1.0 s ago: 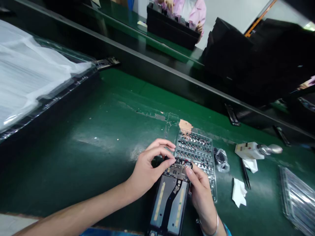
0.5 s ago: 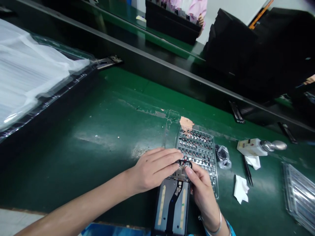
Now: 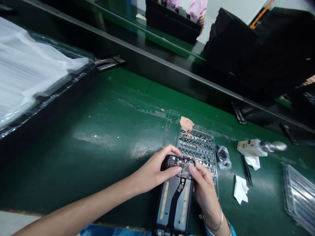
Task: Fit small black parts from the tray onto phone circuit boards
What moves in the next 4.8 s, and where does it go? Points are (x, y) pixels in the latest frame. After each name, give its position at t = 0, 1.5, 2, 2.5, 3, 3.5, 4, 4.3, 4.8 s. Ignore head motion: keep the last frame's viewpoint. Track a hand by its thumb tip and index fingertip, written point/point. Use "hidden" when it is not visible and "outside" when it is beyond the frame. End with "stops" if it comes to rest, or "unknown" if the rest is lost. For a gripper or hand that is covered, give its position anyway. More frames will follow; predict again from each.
black phone with exposed circuit board: (175, 195) (180, 172) (175, 178) (172, 170) (188, 128) (217, 106) stops
left hand: (181, 168)/(183, 158) (181, 182)/(193, 156) (168, 154)/(196, 179) (170, 147)/(191, 165) (172, 150)/(165, 123) (170, 154)/(176, 141) (178, 170)/(187, 168) (178, 170)/(187, 169) (181, 170)/(178, 179)
right hand: (189, 168)/(185, 169) (201, 160)/(198, 157) (199, 168)/(197, 164) (199, 165)/(199, 152) (201, 142)/(198, 138) (210, 112)/(209, 108) (202, 171)/(202, 170) (204, 170)/(204, 175) (180, 168)/(181, 175)

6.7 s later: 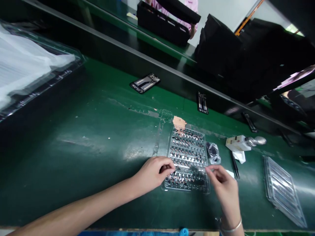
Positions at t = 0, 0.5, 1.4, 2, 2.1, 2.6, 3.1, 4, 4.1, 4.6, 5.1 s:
white wiping cloth: (230, 174) (230, 174) (230, 174) (230, 174) (230, 174) (230, 174) (226, 178) (175, 175) (187, 176) (214, 181) (176, 175)
small black part: (175, 168) (171, 166) (171, 163) (173, 163) (173, 163) (171, 162) (169, 161) (170, 160) (171, 159) (173, 163) (174, 167)
left hand: (173, 169)/(173, 175) (171, 167)/(170, 172) (172, 161)/(172, 166) (172, 163)/(171, 169) (172, 163)/(171, 169) (172, 161)/(170, 167) (171, 157)/(167, 166) (171, 158)/(168, 165) (172, 159)/(169, 165) (172, 163)/(170, 169) (174, 166)/(170, 172)
right hand: (206, 169)/(207, 171) (215, 163)/(215, 160) (176, 169)/(173, 166) (181, 163)/(178, 161) (183, 162)/(180, 160) (200, 164)/(199, 160) (228, 175)/(228, 172) (182, 177)/(177, 170) (193, 176)/(190, 169) (219, 173)/(219, 170) (182, 175)/(176, 170)

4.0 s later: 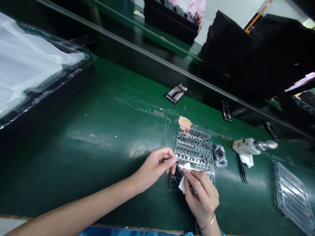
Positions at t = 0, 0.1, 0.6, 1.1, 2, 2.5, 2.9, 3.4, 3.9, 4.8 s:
black phone with exposed circuit board: (176, 92) (176, 92) (176, 92) (176, 92) (176, 92) (176, 92) (176, 92) (176, 92) (200, 93) (190, 196)
white wiping cloth: (184, 178) (196, 180) (222, 185) (184, 178) (185, 179) (185, 180) (191, 182) (227, 190) stops
small black part: (177, 161) (178, 161) (179, 164) (180, 168) (181, 168) (181, 168) (180, 169) (175, 156) (174, 150) (182, 171)
left hand: (178, 159)/(175, 166) (179, 160)/(176, 166) (179, 164)/(177, 171) (181, 167)/(177, 174) (181, 168)/(178, 174) (182, 168)/(178, 173) (181, 169)/(177, 174) (175, 154)/(173, 161) (175, 149)/(172, 155) (182, 167)/(178, 172)
right hand: (188, 179)/(183, 171) (199, 178)/(197, 171) (227, 177)/(226, 174) (189, 177)/(183, 171) (189, 180)/(185, 175) (190, 178)/(187, 173) (196, 178)/(193, 173) (219, 142)/(218, 140) (192, 105)/(195, 100) (192, 162)/(187, 153)

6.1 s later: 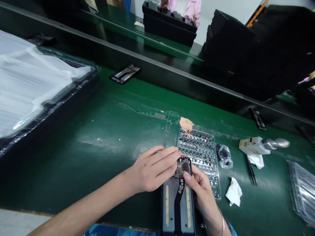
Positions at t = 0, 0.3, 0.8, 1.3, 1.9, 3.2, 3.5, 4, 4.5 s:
black phone with exposed circuit board: (178, 197) (180, 194) (173, 197) (170, 200) (179, 170) (176, 144) (200, 105) (203, 101) (203, 101)
small black part: hidden hidden hidden hidden hidden hidden hidden (190, 140) (181, 159)
left hand: (172, 167)/(178, 170) (178, 165)/(179, 155) (180, 179)/(184, 170) (181, 172)/(178, 172) (182, 191)/(191, 159) (170, 149)/(159, 121) (184, 185)/(191, 150) (179, 202)/(193, 166) (177, 159)/(180, 162)
right hand: (185, 173)/(180, 167) (189, 170)/(183, 165) (185, 169)/(188, 176) (183, 169)/(187, 178) (200, 161)/(199, 166) (185, 173)/(183, 157) (207, 114)/(208, 114) (192, 142)/(191, 140) (185, 156)/(184, 157)

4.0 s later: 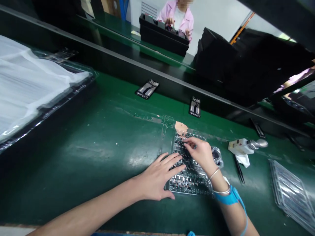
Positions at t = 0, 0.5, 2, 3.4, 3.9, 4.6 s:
small black part: (184, 142) (177, 161) (178, 175) (176, 169) (177, 170) (176, 168)
left hand: (175, 202)/(188, 167) (173, 161)/(176, 163) (176, 175)/(175, 184) (175, 169)/(174, 178) (177, 168)/(174, 176) (176, 166)/(174, 174)
right hand: (186, 144)/(185, 142) (181, 157)/(180, 159) (209, 175)/(210, 178) (212, 167)/(211, 166) (181, 173)/(181, 174) (183, 177)/(177, 171)

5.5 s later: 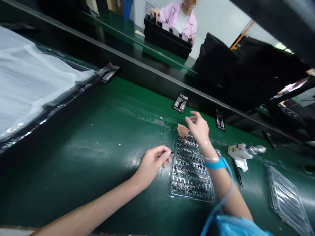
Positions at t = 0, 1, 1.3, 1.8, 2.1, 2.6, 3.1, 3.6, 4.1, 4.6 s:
black phone with exposed circuit board: (181, 103) (173, 160) (183, 191) (182, 198) (185, 197) (190, 193) (185, 198) (179, 199) (189, 174) (191, 181)
small black part: (172, 154) (169, 148) (183, 169) (177, 163) hidden hidden hidden hidden hidden hidden
left hand: (171, 152)/(171, 158) (169, 148)/(169, 153) (182, 169)/(182, 175) (172, 165)/(178, 167) (175, 168)/(177, 169) (181, 170)/(180, 161) (182, 182)/(183, 174) (179, 174)/(174, 176) (180, 194)/(193, 166) (171, 175)/(195, 189)
right hand: (187, 118)/(191, 113) (181, 177)/(187, 157) (191, 167)/(188, 165) (184, 175)/(181, 175) (187, 175)/(185, 171) (191, 172)/(187, 169) (185, 172)/(187, 179) (182, 175)/(184, 182) (198, 166)/(197, 170) (196, 175)/(194, 175)

